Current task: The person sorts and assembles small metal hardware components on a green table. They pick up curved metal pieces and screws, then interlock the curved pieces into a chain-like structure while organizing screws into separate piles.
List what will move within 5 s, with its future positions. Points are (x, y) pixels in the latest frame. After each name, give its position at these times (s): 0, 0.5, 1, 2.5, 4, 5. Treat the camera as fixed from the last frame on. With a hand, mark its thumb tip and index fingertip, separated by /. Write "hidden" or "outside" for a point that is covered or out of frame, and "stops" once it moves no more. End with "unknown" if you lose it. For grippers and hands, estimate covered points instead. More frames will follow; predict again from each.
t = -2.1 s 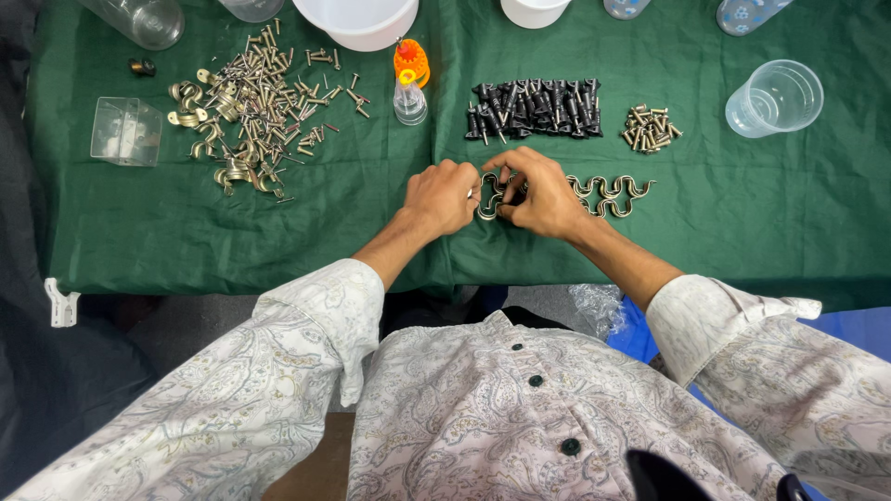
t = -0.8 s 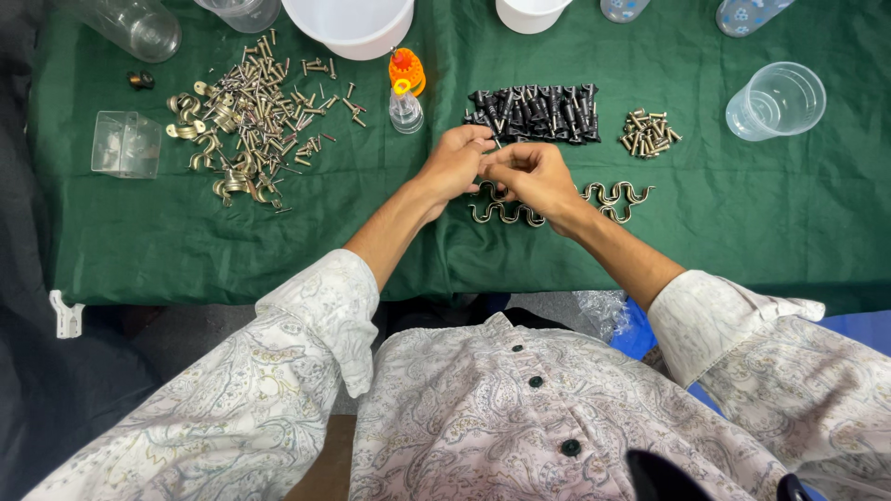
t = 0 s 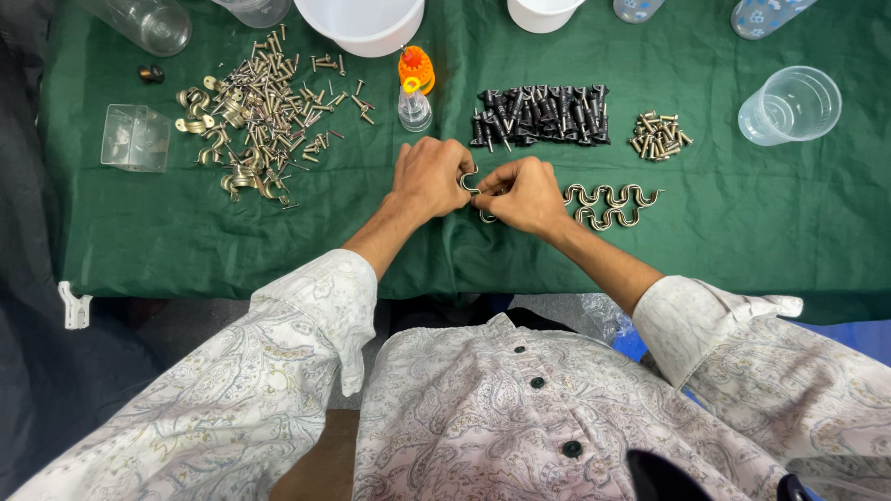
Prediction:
curved metal pipe clamp: (468, 180) hidden hidden (433, 207) stops
left hand: (460, 195)/(468, 174) (462, 203)/(469, 187) (461, 208)/(468, 194) (294, 147)/(275, 121) (300, 114)/(340, 124) (337, 127)/(346, 141)
right hand: (480, 199)/(483, 188) (510, 176)/(507, 173) (513, 186)/(508, 171) (367, 194)/(363, 181) (313, 146)/(291, 130) (337, 116)/(323, 113)

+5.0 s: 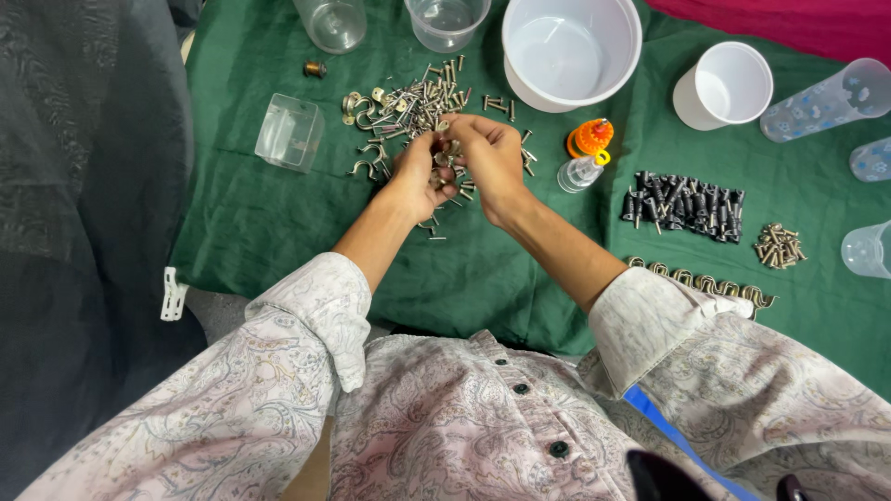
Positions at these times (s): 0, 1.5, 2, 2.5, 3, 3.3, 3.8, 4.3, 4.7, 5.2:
curved metal pipe clamp: (444, 132) (618, 199) (697, 220) (696, 224) (690, 229) (689, 230) (690, 233) stops
curved metal pipe clamp: (445, 157) hidden hidden hidden hidden hidden (642, 221) (699, 232) (685, 268) (687, 270)
curved metal pipe clamp: (439, 178) hidden hidden hidden hidden hidden (632, 216) (663, 209) (640, 214) (638, 213)
left hand: (435, 134)/(441, 148) (619, 193)/(625, 194) (638, 215)/(636, 217) (642, 216)/(638, 220) (642, 216)/(640, 220) (640, 213)/(633, 219) (643, 208)/(648, 192) (670, 201)/(676, 187) (643, 209)/(647, 192) (641, 215)/(650, 204)
right hand: (455, 124)/(440, 119) (629, 197)/(623, 192) (709, 212)/(701, 211) (712, 226)/(707, 218) (708, 225)/(697, 214) (721, 222)/(700, 208) (665, 235)/(660, 221) (695, 240)/(715, 234) (683, 277)/(706, 259) (681, 276)/(709, 262)

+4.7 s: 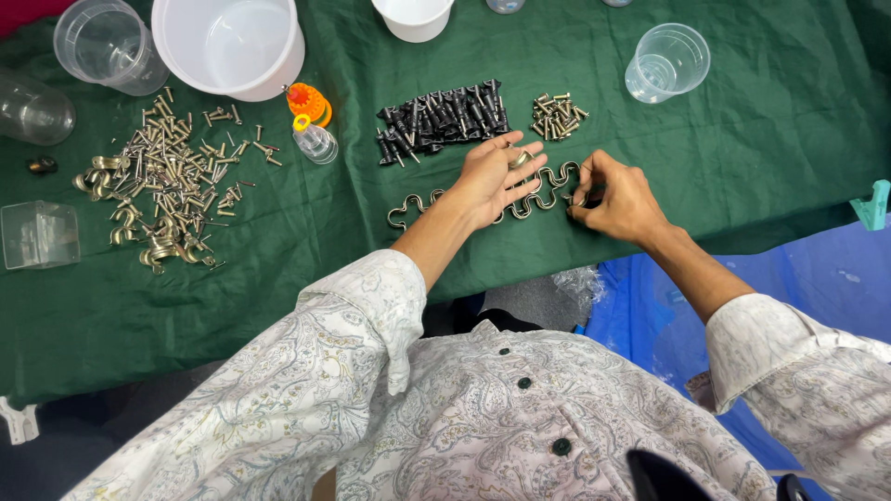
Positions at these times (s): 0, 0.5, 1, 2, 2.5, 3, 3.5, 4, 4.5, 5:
curved metal pipe clamp: (572, 200) (575, 202) (573, 195) (573, 195) (573, 195) (573, 195) (573, 195) (576, 201) (580, 201) (607, 203)
curved metal pipe clamp: (518, 159) (517, 158) (538, 143) (590, 176) (595, 178) hidden hidden hidden hidden hidden
left hand: (516, 154)/(520, 134) (517, 160)/(527, 144) (543, 142)/(541, 134) (561, 216)/(568, 185) (554, 214)/(565, 182) (552, 209)/(565, 180) (543, 212)/(555, 189) (538, 211)/(552, 190) (541, 215)/(545, 190) (523, 197)/(525, 173)
right hand: (573, 210)/(588, 186) (572, 209)/(592, 188) (580, 149)/(573, 150) (599, 177)/(602, 167) (600, 192)/(599, 171) (589, 212)/(583, 176) (589, 203)/(578, 189) (582, 186)/(572, 156) (595, 177)/(582, 160) (562, 155)/(540, 153)

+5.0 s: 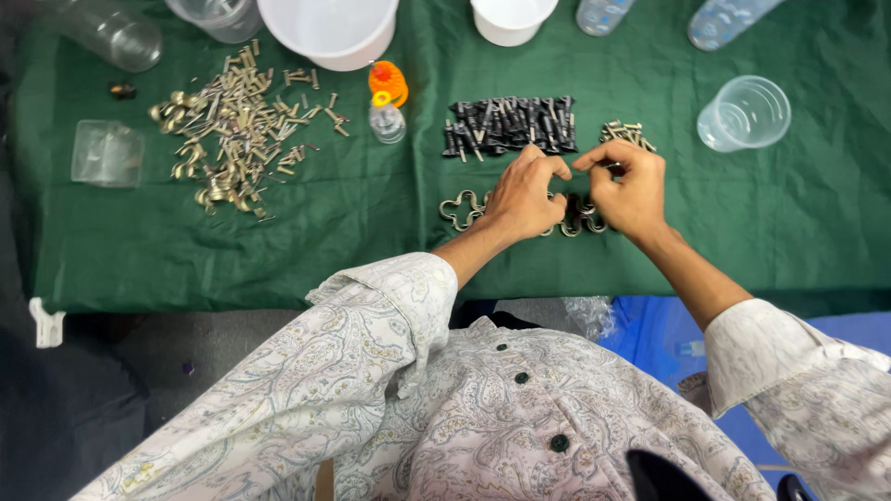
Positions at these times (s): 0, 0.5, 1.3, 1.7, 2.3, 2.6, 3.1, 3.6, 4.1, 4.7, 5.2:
curved metal pipe clamp: (641, 217) (674, 222) (674, 222) (674, 222) (674, 222) (652, 213) (619, 200) (621, 192) (608, 179) (625, 193) (621, 195)
curved metal pipe clamp: hidden hidden hidden (299, 158) (504, 137) (601, 146) (639, 135) (633, 134) (656, 170) (672, 163) (672, 163)
left hand: (557, 201)/(563, 178) (436, 174)/(433, 164) (322, 200)/(314, 189) (357, 167)/(347, 158) (505, 159)/(495, 153) (571, 168)/(570, 157) (592, 157)/(587, 149) (589, 159)/(582, 153) (601, 173)/(606, 163) (595, 195)/(603, 188) (588, 183)/(599, 193)
right hand: (602, 165)/(582, 160) (450, 169)/(439, 155) (327, 204)/(316, 194) (368, 173)/(373, 169) (509, 172)/(519, 175) (576, 182)/(585, 184) (619, 212)/(640, 191) (628, 208)/(638, 199) (630, 195)/(651, 188) (639, 198)/(622, 191) (633, 204)/(611, 194)

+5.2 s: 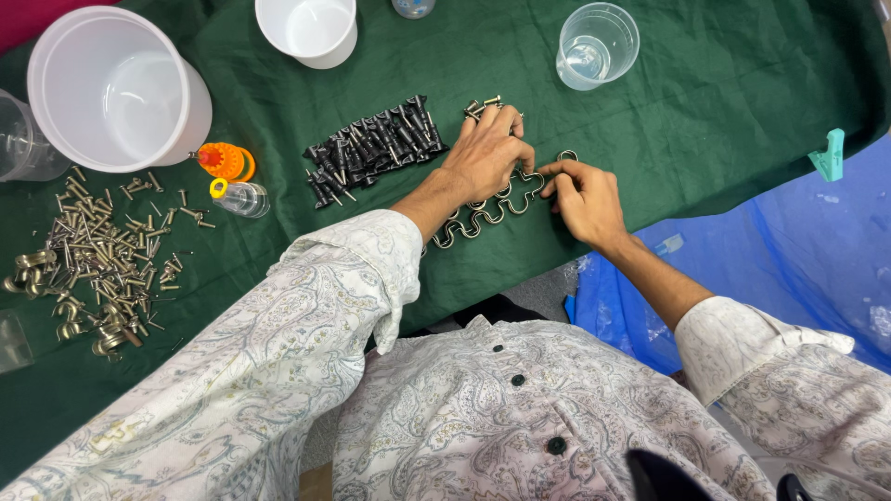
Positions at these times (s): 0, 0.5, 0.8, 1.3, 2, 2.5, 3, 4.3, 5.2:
curved metal pipe clamp: (536, 181) (526, 163) stops
curved metal pipe clamp: (568, 156) (568, 156) (568, 156) (562, 126) (382, 239) (371, 262) (365, 262) hidden hidden
left hand: (515, 166)/(528, 174) (430, 120)/(456, 116) (387, 142)/(406, 136) (360, 125)/(373, 116) (374, 232)/(367, 183) (358, 243)/(373, 192) (359, 243)/(373, 193) (291, 250)/(278, 227) (200, 277)/(180, 267)
right hand: (563, 177)/(540, 171) (552, 166)/(529, 158) (554, 150)/(535, 143) (580, 126)/(582, 120) (433, 223)/(426, 216) (418, 247)/(415, 236) (402, 249)/(404, 239) (296, 246)/(280, 230) (195, 248)/(206, 242)

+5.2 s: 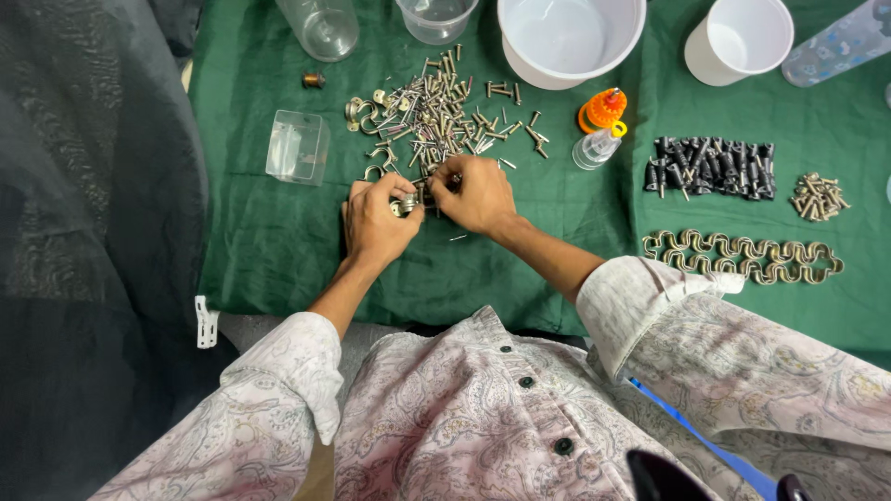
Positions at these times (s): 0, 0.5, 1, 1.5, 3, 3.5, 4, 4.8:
curved metal pipe clamp: (404, 205) (415, 185) (529, 147) (632, 182) (764, 199) (759, 197) (759, 196) (790, 198)
left hand: (418, 208)/(409, 193) (430, 181)/(428, 177) (512, 155)/(511, 145) (598, 163)/(611, 167) (747, 256)/(725, 213) (743, 256)/(722, 214) (726, 255)/(712, 230) (599, 236)/(582, 229)
right hand: (435, 182)/(439, 181) (462, 160)/(462, 173) (528, 155)/(532, 172) (632, 151)/(621, 182) (770, 200)/(772, 196) (753, 199)/(762, 197) (756, 198)/(769, 198) (613, 226)/(612, 216)

